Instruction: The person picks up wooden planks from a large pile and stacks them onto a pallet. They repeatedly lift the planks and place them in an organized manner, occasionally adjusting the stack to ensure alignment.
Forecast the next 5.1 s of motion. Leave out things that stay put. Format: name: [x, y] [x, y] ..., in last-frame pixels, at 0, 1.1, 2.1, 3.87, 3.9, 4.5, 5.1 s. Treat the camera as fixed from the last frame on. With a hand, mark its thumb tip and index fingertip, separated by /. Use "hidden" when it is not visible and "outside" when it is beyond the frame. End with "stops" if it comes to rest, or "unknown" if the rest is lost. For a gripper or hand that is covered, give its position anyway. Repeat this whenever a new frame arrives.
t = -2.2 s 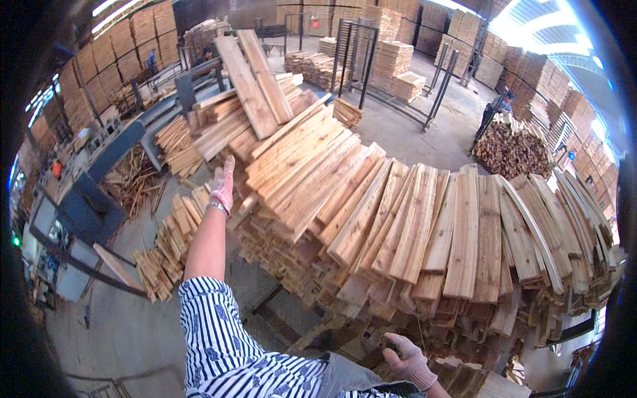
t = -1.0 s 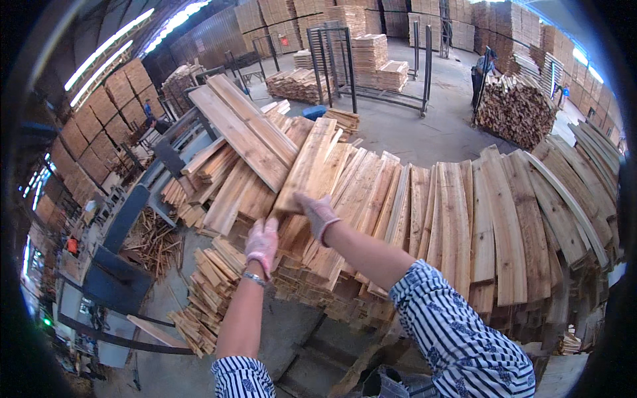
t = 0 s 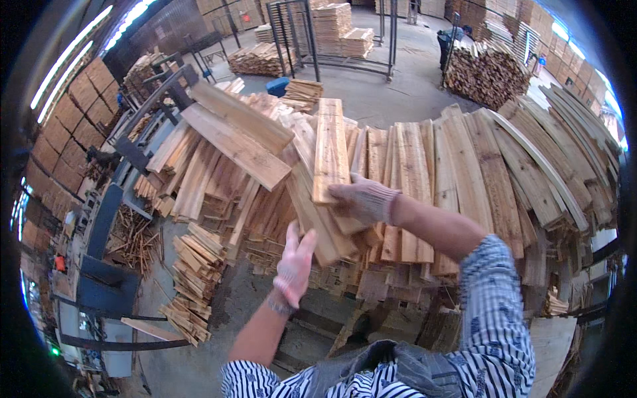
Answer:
bundle of wooden planks: [330, 184] [468, 237] outside outside outside outside outside
wide brown wooden plank: hidden [447, 227] [523, 374] [514, 376] stops
left hand: [307, 230]/[304, 219] [459, 255]/[455, 240] [529, 382]/[529, 379] [525, 339]/[534, 333] stops
right hand: [328, 189]/[335, 186] [462, 332]/[501, 277] unknown

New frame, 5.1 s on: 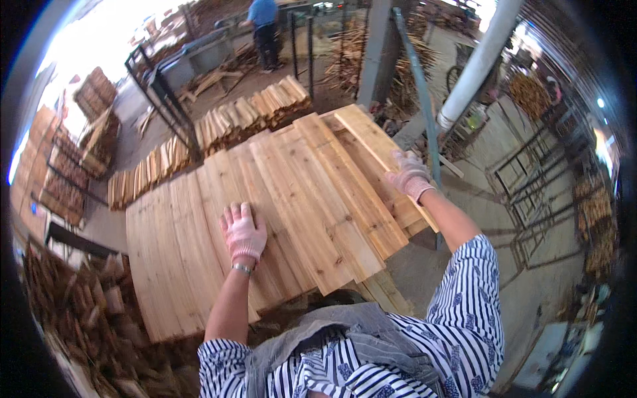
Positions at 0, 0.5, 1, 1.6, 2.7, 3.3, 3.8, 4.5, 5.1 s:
bundle of wooden planks: [383, 159] hidden hidden hidden hidden hidden hidden [283, 268] [283, 268]
wide pale wooden plank: hidden hidden hidden hidden outside outside outside outside [121, 380]
bundle of wooden planks: hidden hidden hidden hidden hidden hidden outside outside [122, 361]
left hand: [258, 216]/[245, 205] [272, 211]/[263, 200] outside outside outside outside outside outside [123, 387]/[121, 363]
right hand: [389, 172]/[399, 152] [327, 168]/[324, 150] [229, 349]/[213, 348] outside unknown

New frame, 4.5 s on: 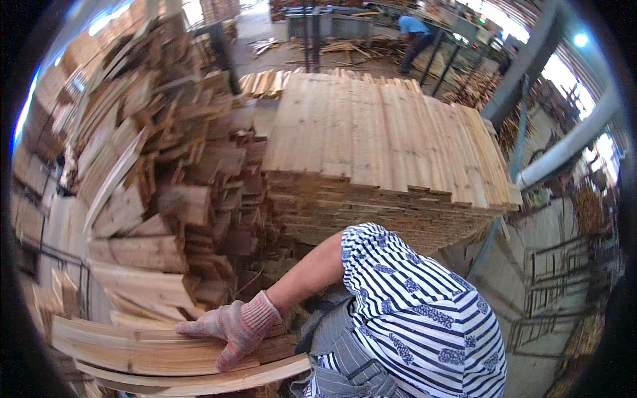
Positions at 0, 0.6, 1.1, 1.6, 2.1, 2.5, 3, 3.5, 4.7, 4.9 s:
wide pale wooden plank: [189, 381] [222, 155] [320, 143] [269, 145] [269, 135] [260, 131] [250, 140] [243, 135] [268, 90] [272, 88]
bundle of wooden planks: [174, 345] [256, 136] [347, 156] [353, 154] [353, 154] [350, 151] [332, 151] [341, 155] [383, 169] [384, 174]
narrow pale wooden plank: hidden hidden [371, 123] [461, 159] [454, 154] [460, 164] [460, 164] [460, 164] hidden hidden
left hand: [194, 360]/[191, 344] [214, 164]/[222, 152] [298, 134]/[301, 132] [259, 131]/[256, 132] [282, 137]/[261, 112] [261, 113]/[260, 116] [238, 120]/[251, 126] [247, 107]/[255, 114] [271, 103]/[285, 85] [270, 103]/[281, 88]
right hand: [227, 370]/[183, 325] [246, 152]/[270, 103] [362, 150]/[379, 132] [456, 181]/[465, 170] [442, 178]/[456, 165] [334, 145]/[359, 123] [320, 143]/[348, 120] [322, 148]/[349, 119] [410, 198]/[407, 159] [409, 197]/[406, 158]

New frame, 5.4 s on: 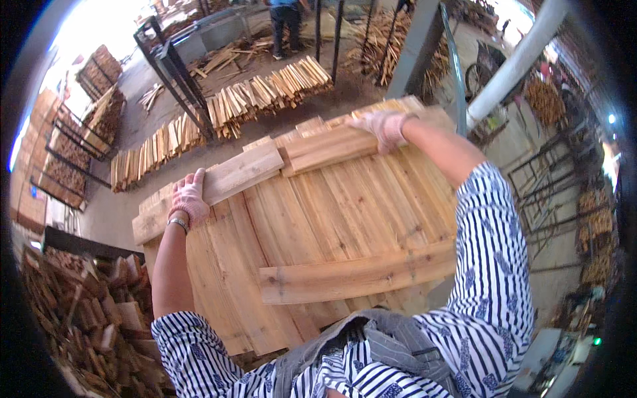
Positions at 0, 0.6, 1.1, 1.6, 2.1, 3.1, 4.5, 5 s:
wide pale wooden plank: [211, 189] [206, 184] [225, 155] [154, 294] [202, 347] [266, 367] [254, 316] [255, 322]
bundle of wooden planks: [348, 142] [353, 146] [389, 253] [472, 285] [428, 259] [435, 266] [387, 241] [410, 240]
knotty wooden plank: [358, 277] [358, 277] [385, 253] [440, 302] [389, 269] [410, 273] [384, 237] [396, 236]
left hand: [201, 206]/[201, 170] [194, 208]/[192, 169] [198, 207]/[186, 159] [143, 274]/[153, 255] [162, 353]/[161, 322] [248, 359]/[252, 349] [279, 328]/[250, 289] [261, 343]/[238, 305]
right hand: [386, 152]/[351, 121] [375, 169]/[338, 131] [368, 291]/[341, 249] [494, 264]/[500, 253] [443, 248]/[449, 252] [469, 251]/[451, 243] [418, 247]/[396, 205] [446, 250]/[415, 218]

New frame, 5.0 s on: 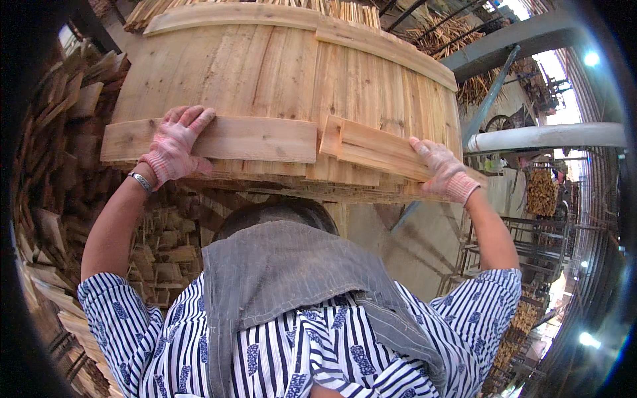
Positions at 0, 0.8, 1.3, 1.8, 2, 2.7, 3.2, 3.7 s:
wide pale wooden plank: [211, 139] [177, 161] hidden hidden hidden hidden hidden hidden
bundle of wooden planks: [398, 154] [347, 102] [296, 54] hidden hidden hidden hidden hidden
bundle of wooden planks: hidden hidden outside outside outside outside outside [104, 375]
left hand: [200, 169]/[210, 110] [229, 129]/[214, 94] [176, 248]/[165, 240] [206, 380]/[206, 367] outside outside outside [121, 379]/[115, 381]
right hand: [422, 187]/[412, 140] [327, 119]/[333, 77] [292, 50]/[291, 32] [152, 135]/[129, 125] [134, 258]/[118, 267] [112, 353]/[107, 351] outside/[125, 383] [88, 368]/[98, 361]

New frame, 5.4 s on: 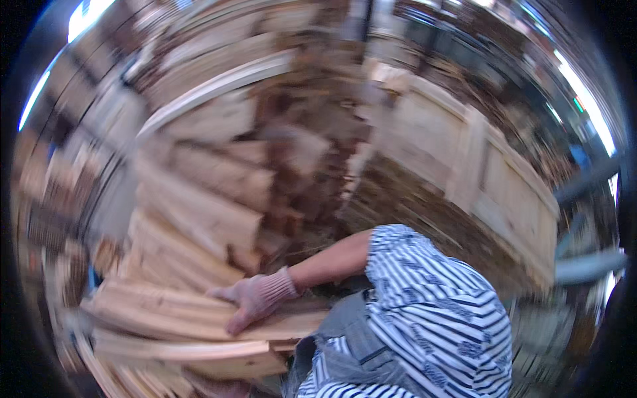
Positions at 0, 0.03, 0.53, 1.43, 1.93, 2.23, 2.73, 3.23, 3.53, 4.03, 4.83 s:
bundle of wooden planks: [199, 328] [207, 323] [267, 129] [343, 90] [321, 97] [317, 96] [315, 94] [295, 89] [300, 94] [288, 95] [295, 96]
yellowish wooden plank: hidden hidden hidden [383, 119] [378, 135] [396, 141] [379, 129] [388, 137] [388, 142] [383, 137] [383, 137]
small bunch of narrow planks: hidden hidden hidden [479, 215] [494, 215] stops
left hand: [213, 340]/[195, 331] [203, 330]/[192, 317] [220, 157]/[229, 148] [354, 77]/[361, 78] [328, 89]/[323, 73] [333, 85]/[329, 66] [326, 88]/[320, 69] [307, 84]/[300, 64] [309, 81]/[301, 67] [305, 78]/[299, 66] [304, 74]/[297, 66]
right hand: [238, 338]/[214, 302] [236, 332]/[205, 294] [306, 162]/[314, 109] [471, 202]/[497, 186] [381, 117]/[408, 124] [409, 125]/[423, 124] [388, 115]/[402, 112] [395, 121]/[409, 118] [393, 122]/[409, 119] [406, 122]/[431, 118] [436, 149]/[461, 146]

